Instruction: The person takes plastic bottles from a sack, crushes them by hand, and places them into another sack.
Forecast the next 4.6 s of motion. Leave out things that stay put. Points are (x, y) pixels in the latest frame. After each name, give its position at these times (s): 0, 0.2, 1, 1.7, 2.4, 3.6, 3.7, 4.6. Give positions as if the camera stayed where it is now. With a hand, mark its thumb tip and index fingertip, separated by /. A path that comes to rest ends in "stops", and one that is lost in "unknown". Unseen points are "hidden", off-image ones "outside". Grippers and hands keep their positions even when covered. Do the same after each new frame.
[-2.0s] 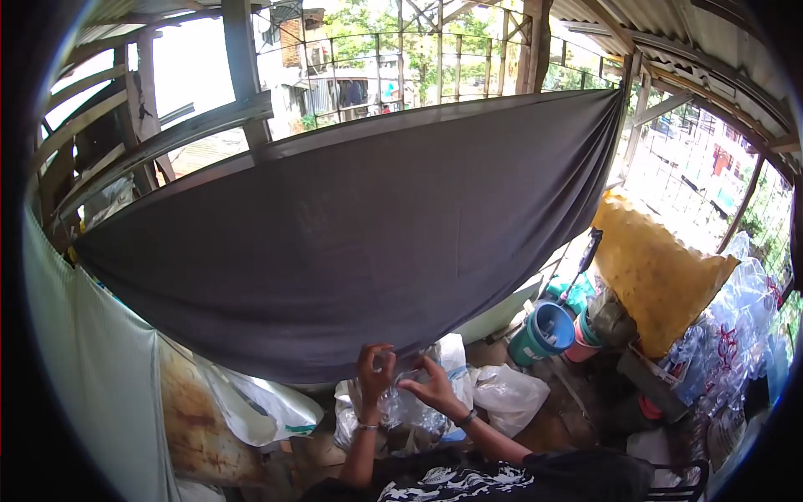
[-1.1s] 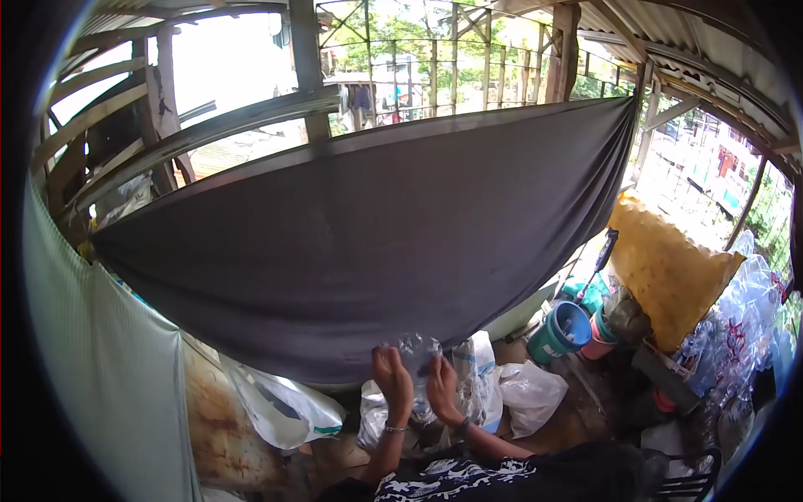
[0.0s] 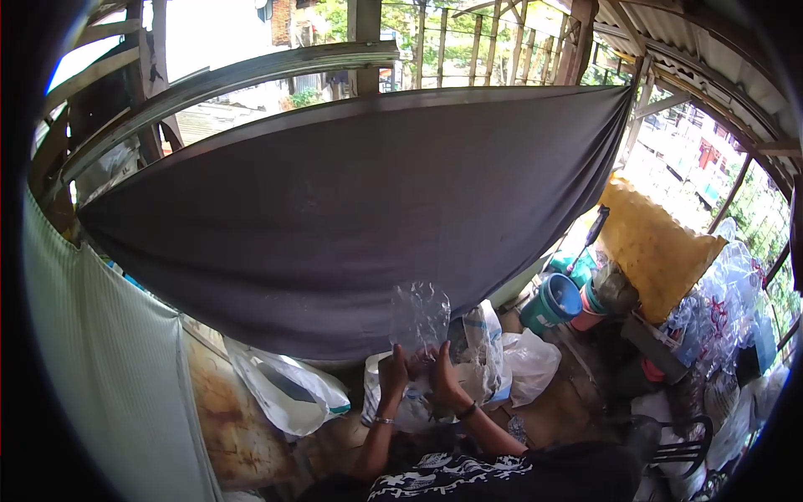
clear plastic bottle: (420, 326) (421, 335) (467, 308) (513, 296) (513, 325) (426, 374) (427, 371) (490, 357)
left hand: (395, 345)/(407, 368) (397, 345)/(398, 352) (434, 329)/(449, 347) (497, 308)/(503, 321) (476, 319)/(461, 317) (397, 329)/(411, 347) (407, 326)/(416, 337) (485, 305)/(482, 331)
right hand: (446, 342)/(420, 347) (425, 367)/(410, 358) (496, 320)/(487, 338) (542, 300)/(528, 315) (558, 295)/(537, 295) (423, 356)/(417, 347) (420, 361)/(423, 346) (503, 317)/(501, 338)

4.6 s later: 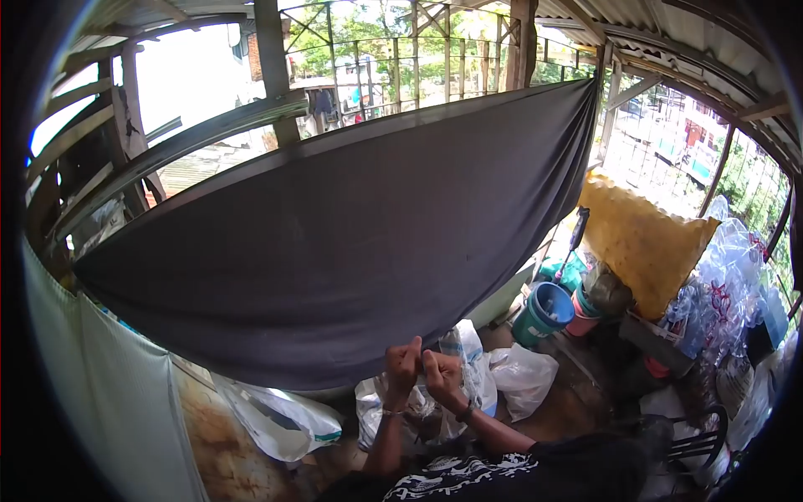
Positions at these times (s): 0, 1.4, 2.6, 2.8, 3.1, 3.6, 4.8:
clear plastic bottle: (422, 389) (458, 339) (365, 339) (371, 345) (395, 358) (415, 357) (458, 352)
left hand: (414, 338)/(416, 362) (433, 332)/(439, 340) (380, 371)/(391, 370) (378, 375)/(387, 379) (381, 389)/(383, 394) (396, 383)/(403, 390) (441, 354)/(429, 351)
right hand: (429, 350)/(433, 369) (465, 334)/(466, 348) (397, 380)/(400, 377) (393, 389)/(395, 382) (416, 382)/(408, 386) (448, 368)/(433, 382) (476, 324)/(469, 321)

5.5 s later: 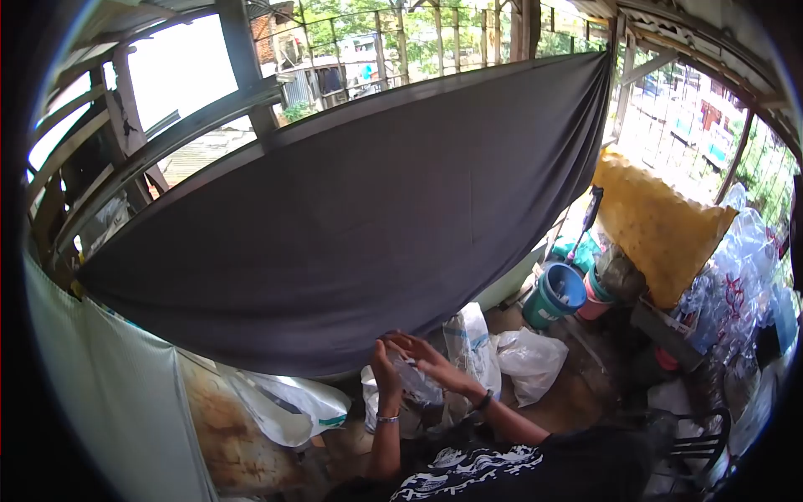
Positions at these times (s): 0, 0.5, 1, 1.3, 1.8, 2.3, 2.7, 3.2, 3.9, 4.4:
clear plastic bottle: (415, 376) (400, 367) (376, 359) (372, 359) (362, 363) (383, 346) (395, 357) (411, 355) (392, 381) (352, 400)
left hand: (375, 341)/(399, 348) (375, 356)/(386, 363) (353, 360)/(364, 366) (352, 379)/(369, 391) (348, 377)/(352, 372) (362, 370)/(377, 379) (378, 371)/(390, 367) (395, 364)/(403, 366) (369, 366)/(373, 362) (311, 357)/(337, 370)
right hand: (419, 356)/(408, 347) (394, 347)/(403, 344) (390, 369)/(391, 388) (394, 363)/(385, 387) (375, 389)/(375, 384) (420, 363)/(403, 377) (440, 356)/(427, 370) (444, 345)/(436, 356) (407, 353)/(406, 362) (357, 394)/(358, 378)

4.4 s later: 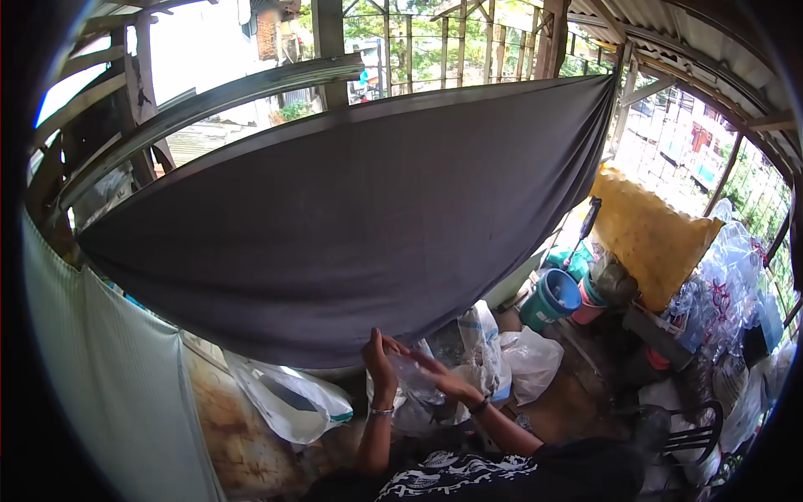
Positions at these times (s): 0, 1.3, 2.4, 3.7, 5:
clear plastic bottle: (413, 374) (449, 309) (446, 304) (430, 312) (436, 329)
left hand: (374, 331)/(397, 344) (435, 329)/(443, 345) (452, 324)/(452, 328) (409, 335)/(424, 348) (411, 323)/(421, 334)
right hand: (419, 367)/(413, 354) (470, 329)/(467, 343) (475, 331)/(474, 323) (458, 320)/(455, 339) (466, 314)/(455, 339)

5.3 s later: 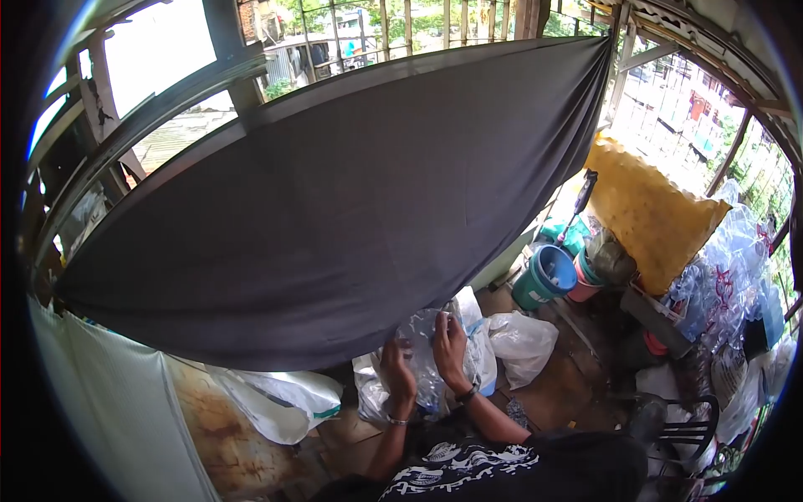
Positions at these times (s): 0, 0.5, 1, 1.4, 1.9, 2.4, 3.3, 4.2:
left hand: (393, 345)/(402, 343) (398, 327)/(409, 335) (416, 346)/(415, 350) (397, 371)/(404, 372) (283, 428)/(286, 420) (255, 403)/(260, 403) (243, 412)/(243, 410) (412, 385)/(414, 389)
right hand: (440, 318)/(437, 331) (443, 337)/(440, 349) (439, 359)/(443, 362) (429, 353)/(434, 348) (298, 412)/(297, 413) (282, 404)/(288, 404) (261, 398)/(262, 390) (437, 342)/(432, 359)

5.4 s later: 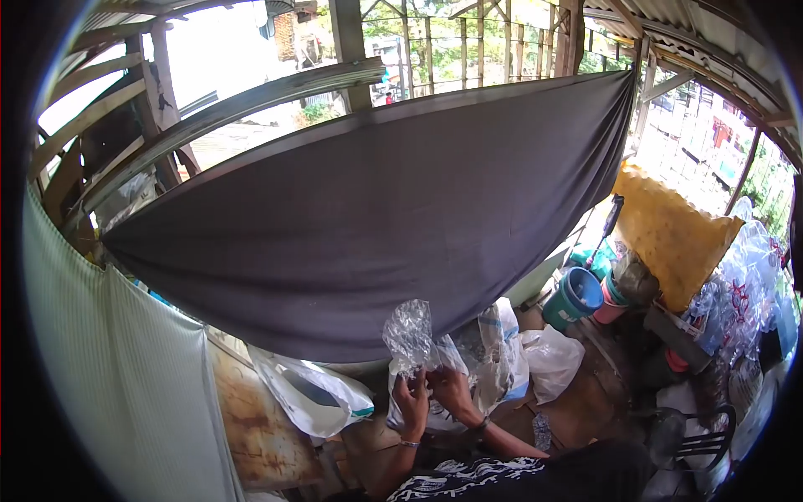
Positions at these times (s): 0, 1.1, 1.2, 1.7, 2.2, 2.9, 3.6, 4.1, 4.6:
clear plastic bottle: (409, 339) (464, 327) (466, 322) (480, 307) (488, 303) (447, 300) (412, 323) (482, 318) (508, 319)
left hand: (424, 373)/(417, 375) (456, 358)/(453, 363) (462, 351)/(465, 365) (477, 336)/(479, 353) (498, 330)/(486, 331) (463, 335)/(452, 329) (431, 358)/(432, 347) (467, 351)/(470, 353) (509, 341)/(506, 345)
right hand: (429, 375)/(434, 379) (481, 335)/(474, 349) (493, 329)/(483, 348) (508, 328)/(504, 351) (511, 324)/(515, 339) (462, 339)/(473, 343) (435, 372)/(430, 372) (481, 352)/(471, 345) (524, 342)/(513, 338)

